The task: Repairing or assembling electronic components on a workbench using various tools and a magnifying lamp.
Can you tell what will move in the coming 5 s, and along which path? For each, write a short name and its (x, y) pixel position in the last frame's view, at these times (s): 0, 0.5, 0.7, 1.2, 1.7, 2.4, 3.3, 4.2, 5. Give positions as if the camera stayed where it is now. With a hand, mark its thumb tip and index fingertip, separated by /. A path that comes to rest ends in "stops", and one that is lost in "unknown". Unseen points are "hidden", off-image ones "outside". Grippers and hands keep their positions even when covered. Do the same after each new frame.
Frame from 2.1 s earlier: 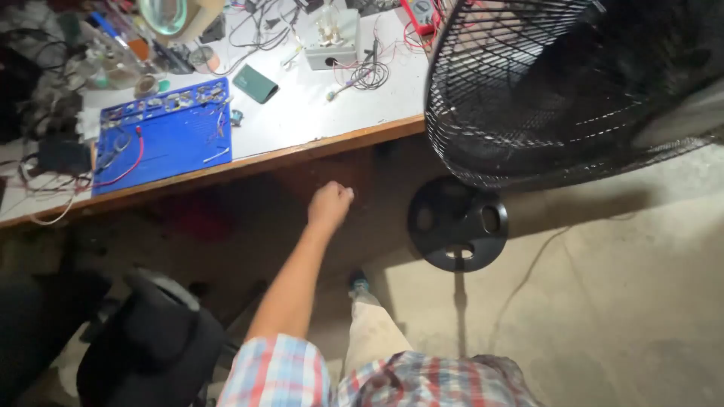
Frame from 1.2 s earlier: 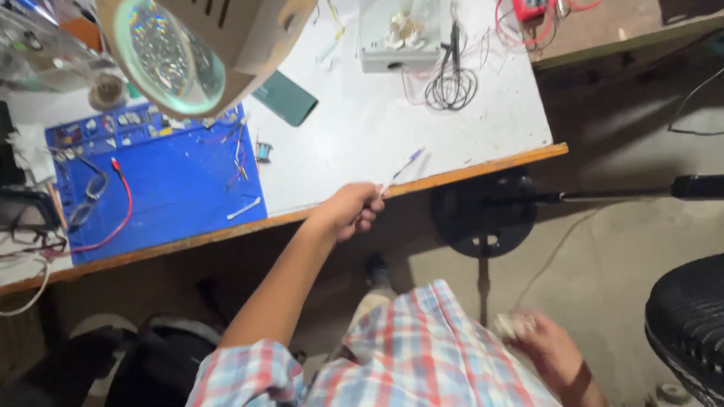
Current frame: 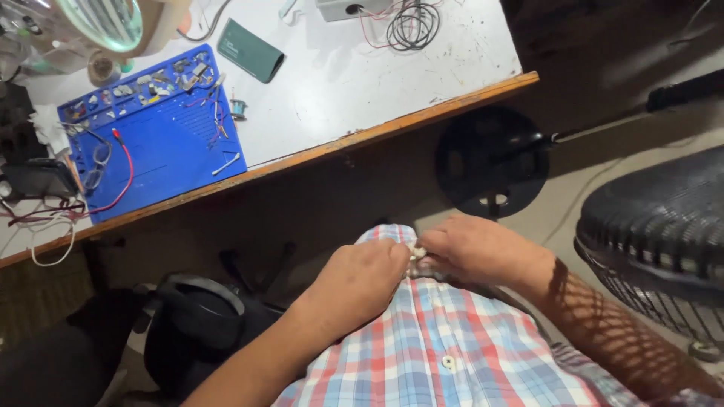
crumpled white cleaning rag: (419, 259) (430, 269) (423, 258) (342, 254) (235, 182) (335, 97) (346, 139) (234, 132) (250, 169)
white pen with purple cap: (401, 257) (411, 273) (394, 272) (319, 262) (161, 152) outside hidden hidden hidden
left hand: (401, 265)/(394, 267) (382, 284)/(376, 285) (368, 281)/(364, 280) (305, 250)/(306, 268) (211, 182)/(218, 185) outside outside (171, 137)/(186, 134) (215, 165)/(226, 186)
right hand: (426, 265)/(434, 257) (444, 279)/(452, 267) (429, 280)/(437, 268) (352, 252)/(362, 246) (235, 182)/(245, 181) (333, 102)/(348, 115) (346, 145)/(351, 158) (241, 149)/(242, 137) (259, 180)/(270, 176)

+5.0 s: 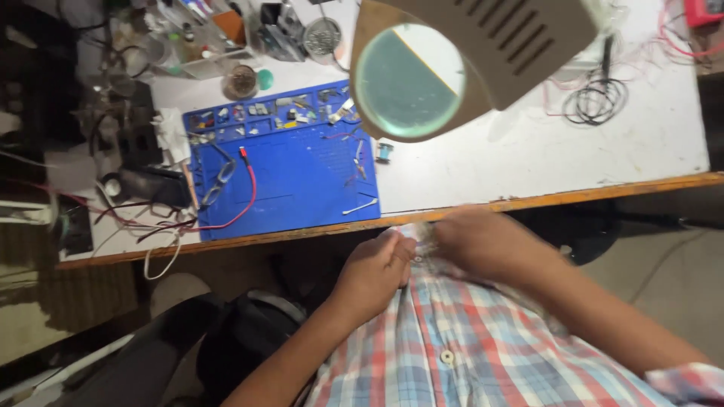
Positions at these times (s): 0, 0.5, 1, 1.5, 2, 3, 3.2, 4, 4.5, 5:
crumpled white cleaning rag: (424, 237) (426, 260) (434, 264) (422, 206) (354, 174) (342, 103) (373, 126) (416, 194) (439, 200) (469, 210)
translucent blue-purple pen: hidden hidden hidden (387, 219) (332, 186) (176, 103) (154, 14) hidden hidden hidden
left hand: (409, 239)/(407, 258) (420, 264)/(414, 259) (406, 274)/(416, 271) (368, 227)/(364, 229) (316, 201)/(317, 200) (155, 98)/(165, 107) (131, 32)/(127, 43) outside (320, 162)/(319, 155) (265, 47)/(267, 49)
right hand: (434, 253)/(447, 250) (435, 271)/(451, 262) (446, 277)/(468, 274) (436, 219)/(441, 218) (357, 183)/(371, 185) (344, 122)/(362, 121) (364, 141)/(374, 147) (416, 197)/(412, 221) (442, 201)/(433, 203) (470, 200)/(467, 224)

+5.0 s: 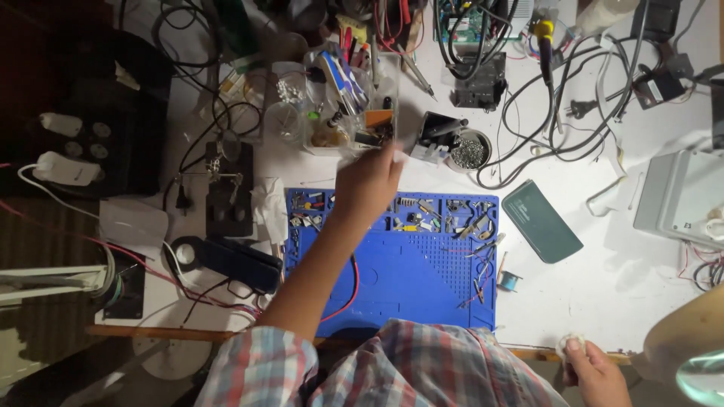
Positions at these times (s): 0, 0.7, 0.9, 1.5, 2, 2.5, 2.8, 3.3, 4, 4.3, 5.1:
crumpled white cleaning rag: (569, 348) (531, 353) (516, 311) (424, 144) (414, 179) (417, 182) (401, 185) (400, 186) (392, 184) (394, 192) (396, 163)
grey test probe with black lead: (415, 75) (437, 97) (405, 105) (403, 182) (399, 177) (394, 180) (407, 175) (407, 169) (396, 175) (401, 171) (397, 186)
left hand: (404, 156)/(399, 153) (408, 101)/(417, 100) (418, 127)/(423, 104) (394, 220)/(403, 179) (402, 204)/(399, 213) (401, 211)/(395, 238) (388, 219)/(380, 229) (380, 220)/(379, 227) (398, 215)/(406, 241) (395, 212)/(405, 240) (396, 214)/(398, 243)
right hand: (572, 339)/(563, 361) (534, 354)/(524, 354) (519, 321)/(508, 304) (414, 152)/(408, 157) (405, 195)/(390, 179) (414, 184)/(406, 197) (395, 192)/(381, 197) (382, 184)/(372, 199) (419, 146)/(398, 172) (405, 151)/(388, 180) (407, 144)/(392, 168)

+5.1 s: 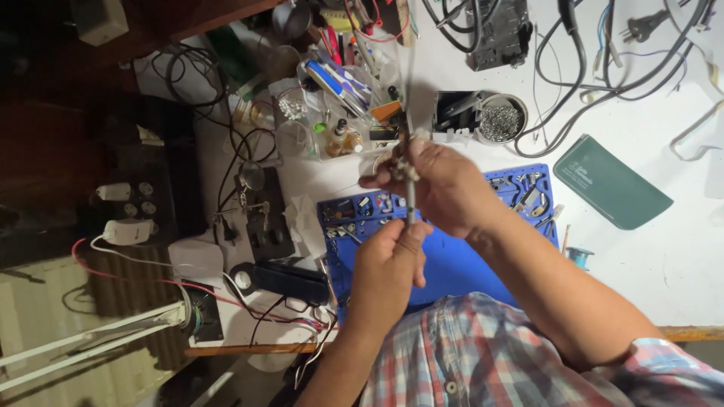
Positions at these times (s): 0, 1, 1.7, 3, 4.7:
crumpled white cleaning rag: (404, 168) (395, 205) (443, 172) (518, 145) hidden
grey test probe with black lead: (409, 194) (404, 174) hidden hidden hidden
bundle of red wires: (368, 14) (368, 14) outside outside hidden
left hand: (419, 219)/(429, 249) (415, 221)/(418, 258) outside outside unknown
right hand: (411, 144)/(400, 174) (408, 205)/(387, 210) (438, 174)/(434, 187) (526, 140)/(504, 135) (505, 272)/(504, 253)

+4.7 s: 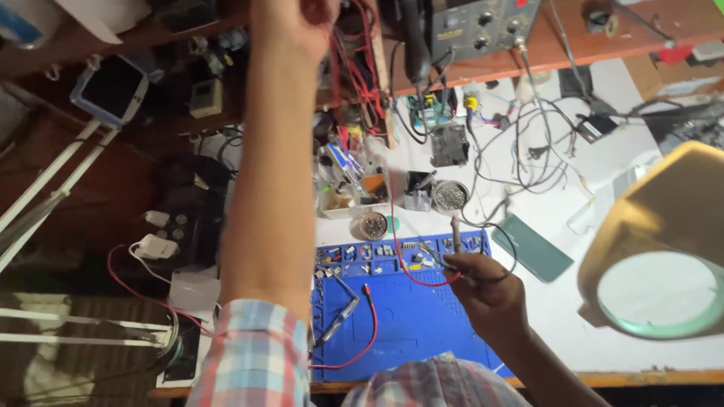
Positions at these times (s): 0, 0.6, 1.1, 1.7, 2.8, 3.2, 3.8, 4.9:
crumpled white cleaning rag: hidden hidden hidden hidden (668, 325) (629, 359) (639, 350) (656, 334)
grey test probe with black lead: hidden (524, 365) hidden hidden (704, 314) stops
grey test probe with red tip and lead: (456, 236) (543, 336) hidden hidden hidden hidden (654, 325) (644, 360)
right hand: (452, 280)/(450, 264) (536, 380)/(531, 360) (623, 342)/(624, 332) (663, 368)/(663, 371) (685, 339)/(668, 314) (640, 344)/(637, 347) (646, 344)/(632, 335) (653, 338)/(643, 333)

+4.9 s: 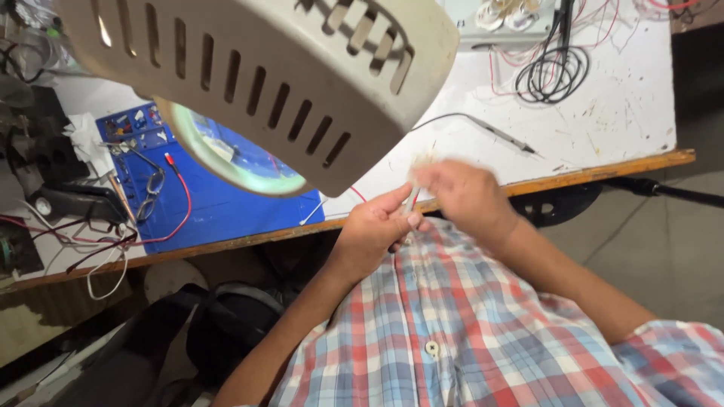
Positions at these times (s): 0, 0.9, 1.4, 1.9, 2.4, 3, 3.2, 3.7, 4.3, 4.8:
crumpled white cleaning rag: (421, 170) (467, 133) (418, 178) (423, 169) (546, 126) (525, 143) (526, 150) (448, 163) (436, 153) (418, 170)
grey test probe with black lead: (501, 135) (501, 135) (501, 135) (501, 135) (501, 135) (495, 139) (498, 131) (429, 165) (418, 191) (428, 191)
grey test probe with red tip and lead: (412, 197) (429, 181) (421, 175) (417, 184) (447, 187) (451, 171) (451, 171) (451, 171) (451, 171) hidden
left hand: (418, 215)/(414, 180) (410, 211)/(420, 191) (411, 212)/(423, 182) (401, 210)/(421, 188) (421, 206)/(428, 190) (460, 125)/(464, 117) (460, 145)/(453, 141) (419, 188)/(435, 175) (406, 215)/(423, 191) (420, 209)/(433, 228)
right hand: (413, 175)/(412, 170) (464, 139)/(461, 133) (419, 195)/(412, 192) (418, 189)/(412, 181) (555, 132)/(548, 128) (517, 158)/(519, 141) (515, 167)/(520, 149) (454, 176)/(444, 165) (434, 150)/(430, 146) (429, 162)/(418, 171)

